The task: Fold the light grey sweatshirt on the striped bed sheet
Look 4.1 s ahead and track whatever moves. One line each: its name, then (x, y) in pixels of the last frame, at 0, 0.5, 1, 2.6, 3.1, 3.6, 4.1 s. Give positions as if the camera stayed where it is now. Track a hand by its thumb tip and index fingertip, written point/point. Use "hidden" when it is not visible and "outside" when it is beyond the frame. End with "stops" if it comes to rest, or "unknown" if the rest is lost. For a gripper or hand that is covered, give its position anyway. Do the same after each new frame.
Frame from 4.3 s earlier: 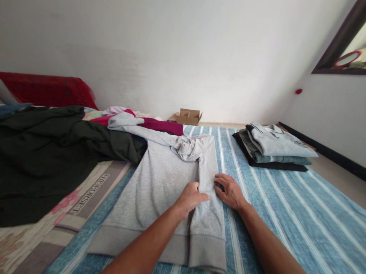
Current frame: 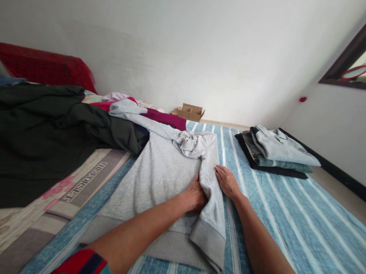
right hand: (216, 172)/(213, 168) (213, 178)/(213, 169) (210, 184)/(215, 172) outside (230, 273)/outside (227, 270)/outside (219, 231)/(218, 232)

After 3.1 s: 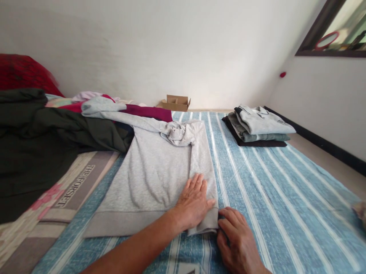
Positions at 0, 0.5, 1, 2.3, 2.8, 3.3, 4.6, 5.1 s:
light grey sweatshirt: (164, 171) (161, 170) (161, 170) (165, 157) (164, 161) stops
left hand: (213, 200)/(207, 182) (219, 193)/(210, 174) (212, 192)/(207, 172) (162, 117)/(158, 119) (131, 109)/(128, 107) (109, 117)/(103, 120) (133, 135)/(131, 135) (119, 113)/(117, 115)
right hand: (224, 231)/(217, 235) (222, 230)/(220, 235) (210, 202)/(210, 203) (187, 147)/(187, 144) stops

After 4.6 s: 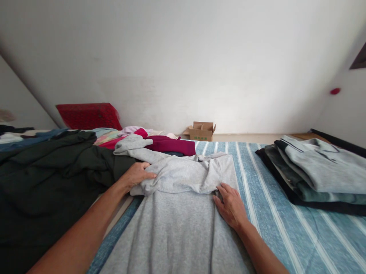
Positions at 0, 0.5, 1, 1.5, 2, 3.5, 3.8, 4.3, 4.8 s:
left hand: (156, 175)/(154, 173) (145, 154)/(144, 154) unknown

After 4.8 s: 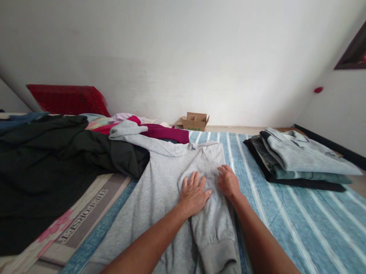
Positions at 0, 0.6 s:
right hand: (221, 174)/(215, 169) (201, 243)/(200, 219)

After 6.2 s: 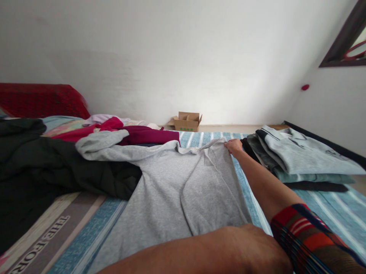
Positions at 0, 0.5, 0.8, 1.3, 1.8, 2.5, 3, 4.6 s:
light grey sweatshirt: (182, 202) (180, 202) (182, 212) (182, 234) (181, 237) (179, 248) hidden (174, 203)
left hand: outside outside outside outside outside outside (150, 262)/(157, 254) (124, 145)/(126, 146)
right hand: (222, 142)/(224, 143) (226, 151)/(227, 152) (230, 162)/(230, 159) outside outside unknown

